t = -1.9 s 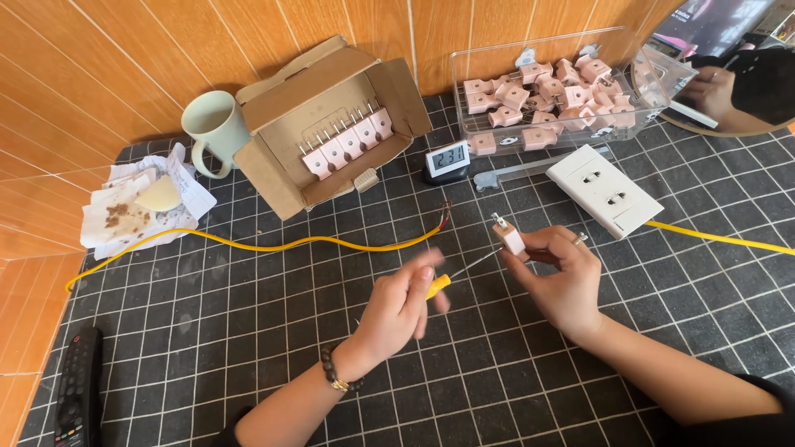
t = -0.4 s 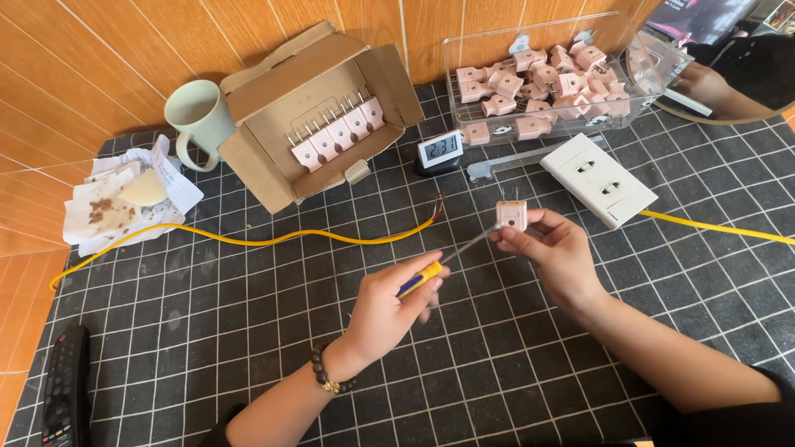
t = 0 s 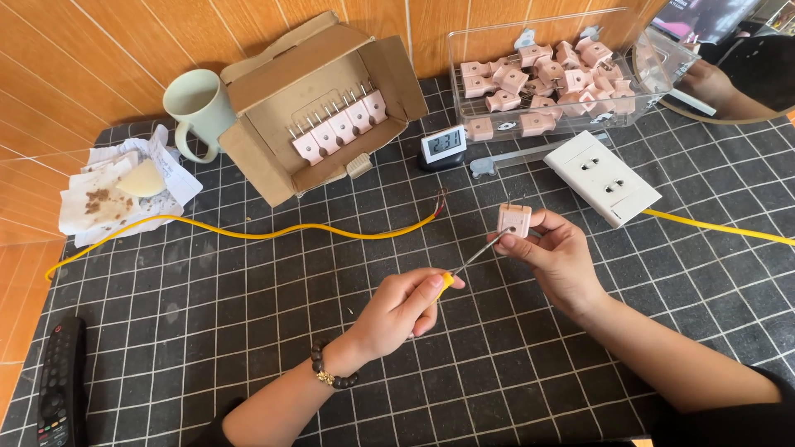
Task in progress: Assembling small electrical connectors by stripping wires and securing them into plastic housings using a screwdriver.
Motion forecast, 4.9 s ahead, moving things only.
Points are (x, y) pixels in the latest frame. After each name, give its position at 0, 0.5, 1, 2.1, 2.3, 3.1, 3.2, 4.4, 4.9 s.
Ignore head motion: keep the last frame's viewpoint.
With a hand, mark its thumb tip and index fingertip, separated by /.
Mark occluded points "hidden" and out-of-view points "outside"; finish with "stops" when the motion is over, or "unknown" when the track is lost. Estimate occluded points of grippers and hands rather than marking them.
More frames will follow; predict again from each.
yellow-handled screwdriver: (447, 279) (440, 270) (431, 262) (425, 270) (425, 270) (425, 270) (425, 270) (422, 270) (418, 272)
pink two-pin plug: (513, 221) (509, 227) (522, 214) hidden hidden (294, 158) stops
left hand: (436, 278)/(460, 287) (438, 280)/(445, 262) (429, 267)/(431, 249) (302, 137)/(299, 142) (294, 137)/(290, 136) (287, 94)/(308, 58) (290, 95)/(310, 57) (408, 301)/(424, 278) (399, 292)/(422, 277)
right hand: (503, 240)/(509, 227) (501, 245)/(517, 232) (505, 232)/(526, 220) (474, 284)/(472, 279) (476, 283)/(473, 279) (476, 287)/(471, 282) (476, 287)/(472, 283) (514, 85)/(513, 65) (509, 82)/(507, 50)

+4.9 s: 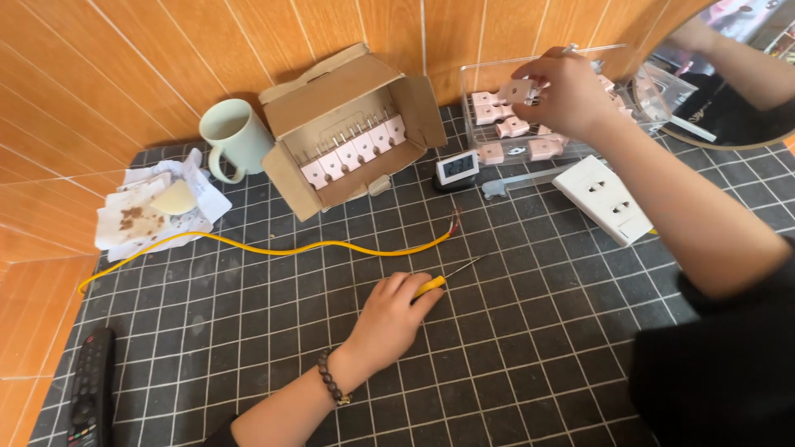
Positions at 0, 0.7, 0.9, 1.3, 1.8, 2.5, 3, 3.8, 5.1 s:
yellow-handled screwdriver: (435, 283) (430, 267) (443, 285) (453, 290) (449, 286) (450, 294) (445, 286) stops
pink two-pin plug housing: (517, 92) (521, 265) (527, 268) (522, 264) (516, 267) stops
left hand: (415, 303)/(438, 288) (429, 276)/(429, 255) (448, 291)/(450, 273) (451, 296)/(458, 284) (439, 291)/(458, 284) (446, 305)/(456, 287) (438, 293)/(453, 275) (421, 275)/(442, 280) (433, 285)/(445, 269)
right hand: (516, 109)/(514, 81) (527, 267)/(500, 238) (525, 263)/(506, 249) (528, 253)/(506, 237) (533, 269)/(509, 232) (523, 283)/(516, 251) (521, 281)/(518, 249) (515, 288)/(519, 244) (513, 285)/(516, 247)

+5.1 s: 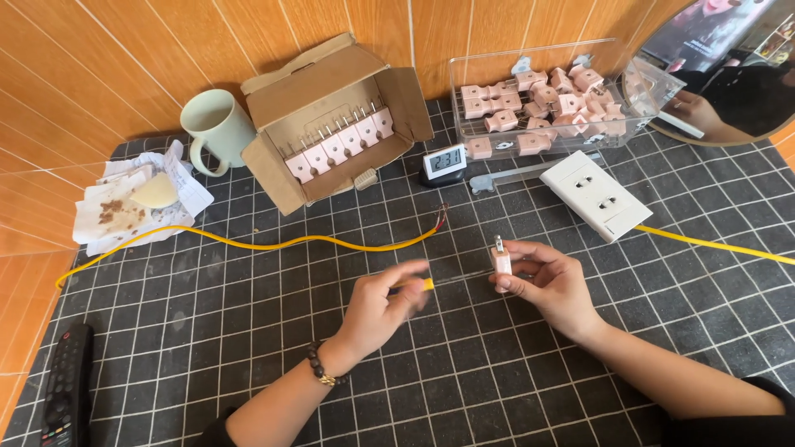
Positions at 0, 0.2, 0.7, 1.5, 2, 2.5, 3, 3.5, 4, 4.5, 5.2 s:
left hand: (416, 281)/(428, 264) (417, 277)/(427, 259) (413, 275)/(424, 270) (420, 278)/(430, 266) (425, 283)/(427, 254) (417, 277)/(424, 260) (432, 286)/(439, 272) (429, 287)/(440, 279) (422, 281)/(434, 269) (419, 287)/(442, 282) (415, 275)/(425, 266)
right hand: (498, 282)/(502, 242) (496, 283)/(500, 244) (496, 284)/(499, 246) (496, 282)/(501, 245) (497, 277)/(502, 243) (496, 280)/(500, 246) (501, 270)/(505, 236) (498, 278)/(508, 240) (516, 258)/(500, 227) (510, 265)/(494, 234) (504, 273)/(499, 238)

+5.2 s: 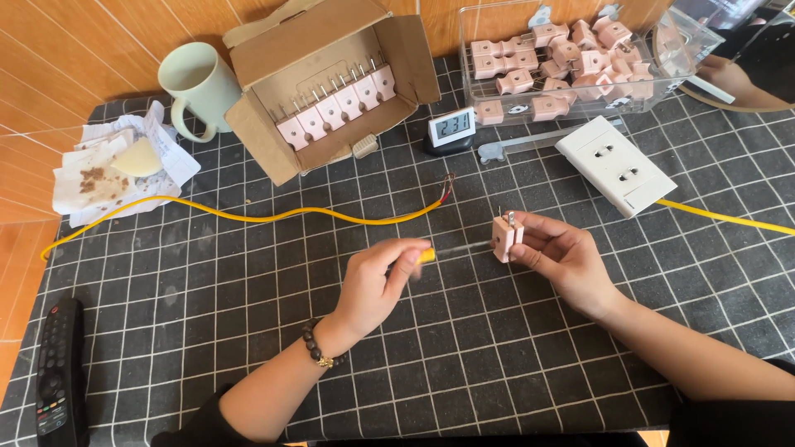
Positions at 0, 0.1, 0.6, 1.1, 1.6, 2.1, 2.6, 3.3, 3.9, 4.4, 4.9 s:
yellow-handled screwdriver: (426, 256) (423, 259) (424, 259) (418, 260) (416, 259) (415, 260) (412, 256) (414, 260) (418, 262) (432, 266) (438, 268)
pink two-pin plug housing: (507, 237) (506, 238) (518, 238) (536, 230) (540, 204) stops
pink plug half shell: hidden hidden (507, 243) (456, 249) (456, 249) (482, 299) (566, 203) stops
metal plug pin: hidden hidden hidden (486, 208) (486, 208) (486, 208) (486, 208) (504, 231) (529, 226) (519, 246) (516, 245)
left hand: (418, 254)/(430, 244) (418, 256)/(428, 248) (413, 250)/(423, 249) (408, 250)/(420, 253) (404, 249)/(418, 254) (404, 248)/(417, 253) (399, 248)/(413, 250) (403, 250)/(417, 254) (406, 252)/(420, 256) (433, 270)/(442, 257) (430, 272)/(445, 262)
right hand: (514, 251)/(509, 214) (513, 253)/(509, 215) (511, 253)/(516, 211) (520, 241)/(517, 206) (495, 268)/(486, 232) (490, 315)/(498, 307) (561, 220)/(547, 182) (516, 242)/(528, 240) (528, 234)/(520, 227) (522, 246)/(511, 246) (519, 249)/(515, 246)

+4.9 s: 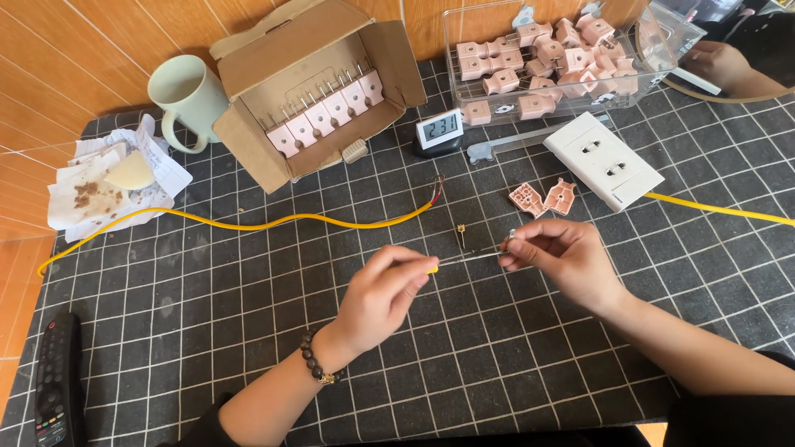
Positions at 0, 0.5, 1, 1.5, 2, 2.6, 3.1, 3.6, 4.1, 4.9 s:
yellow-handled screwdriver: (430, 268) (423, 270) (426, 264) (430, 259) (427, 269) (410, 258) (416, 263) (427, 260) (429, 261) (423, 269)
metal plug pin: (508, 242) (505, 245) (506, 240) (507, 240) (505, 242) hidden hidden (491, 236) stops
metal plug pin: (461, 233) (461, 233) (461, 233) (461, 233) (461, 233) (461, 233) (484, 234) (507, 234) (505, 240) (501, 245)
left hand: (422, 272)/(436, 262) (412, 261)/(425, 250) (425, 266)/(430, 246) (419, 262)/(429, 244) (413, 261)/(428, 261) (395, 250)/(412, 250) (398, 252)/(416, 253) (418, 263)/(426, 246) (419, 265)/(430, 256) (411, 262)/(423, 251)
right hand: (511, 246)/(507, 244) (507, 249)/(504, 247) (507, 245)/(504, 242) (509, 243)/(506, 241) (507, 243)/(504, 238) (498, 250)/(461, 234) (484, 255)/(477, 250) (507, 238)/(499, 228) (507, 242)/(498, 235) (502, 248)/(497, 243)

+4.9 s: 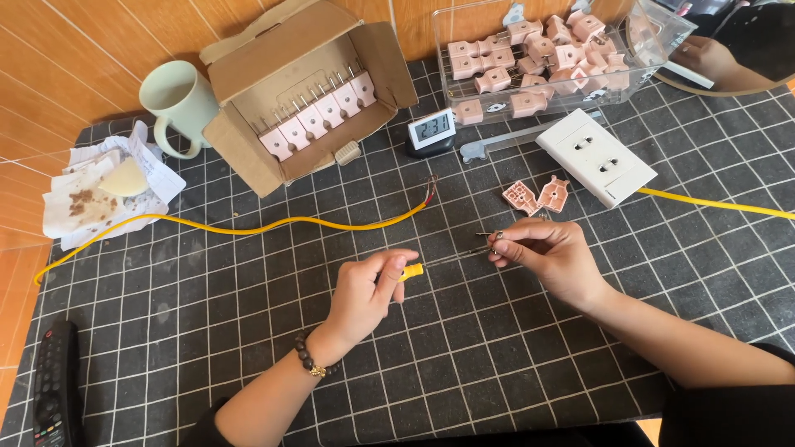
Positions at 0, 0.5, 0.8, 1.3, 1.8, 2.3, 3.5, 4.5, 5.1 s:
yellow-handled screwdriver: (412, 269) (413, 260) (412, 265) (402, 250) (405, 254) (416, 255) (416, 255) (414, 268) (405, 253)
metal plug pin: (494, 243) (499, 239) (495, 241) (500, 230) (501, 226) (501, 228) (487, 271) (491, 254) (497, 236)
yellow cable with stripped end: (234, 231) (234, 231) (234, 231) (234, 231) (234, 231) (243, 263) (262, 265) (264, 282) (265, 275)
left hand: (404, 263)/(417, 252) (420, 272)/(425, 245) (410, 262)/(421, 253) (407, 254)/(409, 240) (420, 261)/(410, 239) (404, 260)/(422, 244) (424, 290)/(444, 279) (416, 283)/(423, 261) (403, 261)/(407, 245)
right hand: (495, 246)/(490, 242) (497, 242)/(492, 239) (497, 240)/(494, 237) (502, 231)/(498, 226) (501, 228)/(499, 220) (502, 227)/(499, 220) (492, 273)/(484, 260) (491, 251)/(483, 250) (499, 233)/(493, 231)

